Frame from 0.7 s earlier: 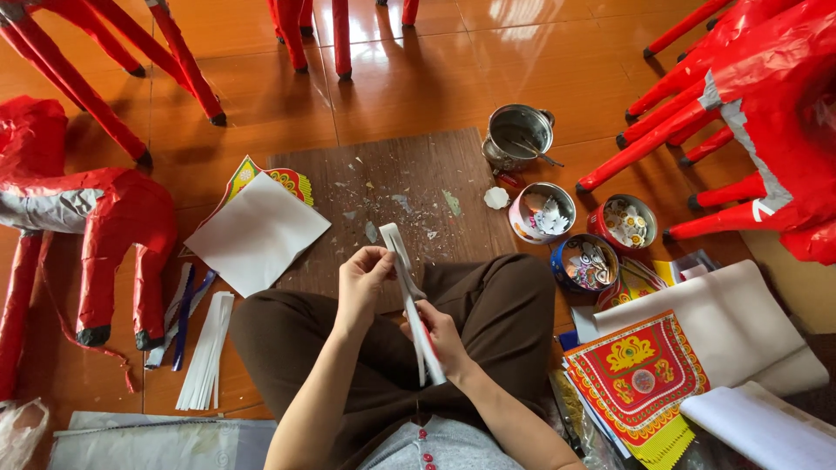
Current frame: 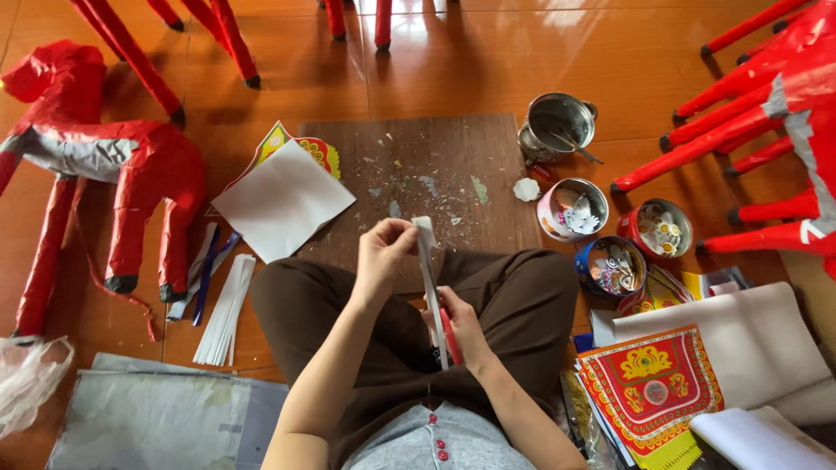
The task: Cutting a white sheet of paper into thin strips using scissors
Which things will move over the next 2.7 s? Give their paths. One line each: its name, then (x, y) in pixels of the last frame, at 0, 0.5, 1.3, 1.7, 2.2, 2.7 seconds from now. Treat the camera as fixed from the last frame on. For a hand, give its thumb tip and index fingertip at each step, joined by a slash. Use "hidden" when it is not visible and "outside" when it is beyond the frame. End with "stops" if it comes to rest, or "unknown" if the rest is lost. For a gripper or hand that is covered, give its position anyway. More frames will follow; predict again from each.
red-handled scissors: (441, 317) (441, 298) (469, 296) (444, 256) (400, 252) (400, 269)
white paper cut into thin strips: (430, 281) (437, 278) (396, 252) (352, 312) (249, 257) (225, 299)
left hand: (420, 227)/(418, 229) (429, 242)/(427, 244) (358, 232)/(361, 233) (416, 284)/(416, 293) (237, 289)/(242, 279) (248, 304)/(198, 292)
right hand: (419, 314)/(424, 304) (420, 302)/(427, 295) (472, 283)/(456, 289) (430, 286)/(432, 267) (392, 278)/(390, 264) (392, 288)/(393, 279)

